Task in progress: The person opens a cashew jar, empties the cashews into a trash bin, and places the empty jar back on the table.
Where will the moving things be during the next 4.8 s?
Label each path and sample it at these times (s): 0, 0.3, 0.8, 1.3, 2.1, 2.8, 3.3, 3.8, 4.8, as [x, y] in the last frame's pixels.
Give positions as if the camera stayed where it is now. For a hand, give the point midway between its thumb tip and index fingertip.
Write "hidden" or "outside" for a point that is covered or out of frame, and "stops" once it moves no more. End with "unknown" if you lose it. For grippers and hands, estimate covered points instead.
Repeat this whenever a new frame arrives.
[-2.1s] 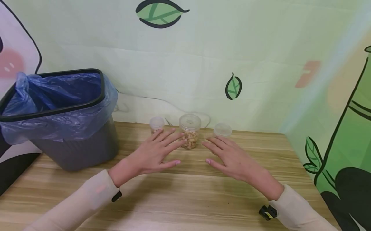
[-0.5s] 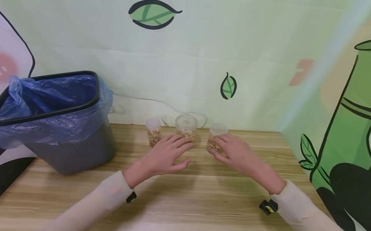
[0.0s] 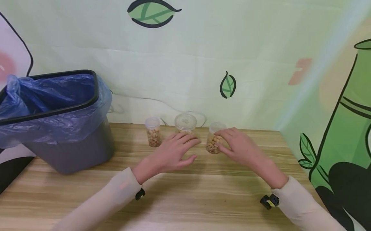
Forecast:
left hand: [196, 146] [199, 144] [202, 138] [205, 136] [215, 130] [219, 135] [217, 133] [219, 135] [221, 137]
right hand: [211, 137] [213, 134] [215, 128] [219, 126] [216, 123] [209, 125] [210, 125] [209, 127] [214, 128]

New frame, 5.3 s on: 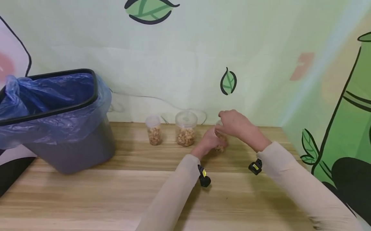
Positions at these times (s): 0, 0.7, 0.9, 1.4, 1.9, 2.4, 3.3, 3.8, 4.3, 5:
clear round jar lid: [221, 124] [222, 125] [222, 125] [221, 125] [221, 124] [221, 124] [234, 115] [244, 123] [240, 141] [240, 141]
right hand: [215, 123] [213, 124] [214, 120] [215, 127] [216, 121] [214, 127] [224, 116] [235, 125] [232, 140] [232, 139]

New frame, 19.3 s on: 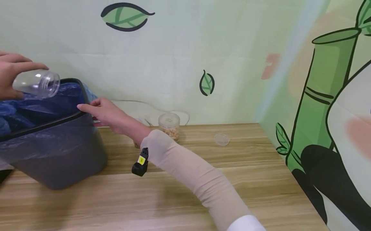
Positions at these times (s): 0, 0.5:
clear plastic cashew jar: [37, 83] [34, 73]

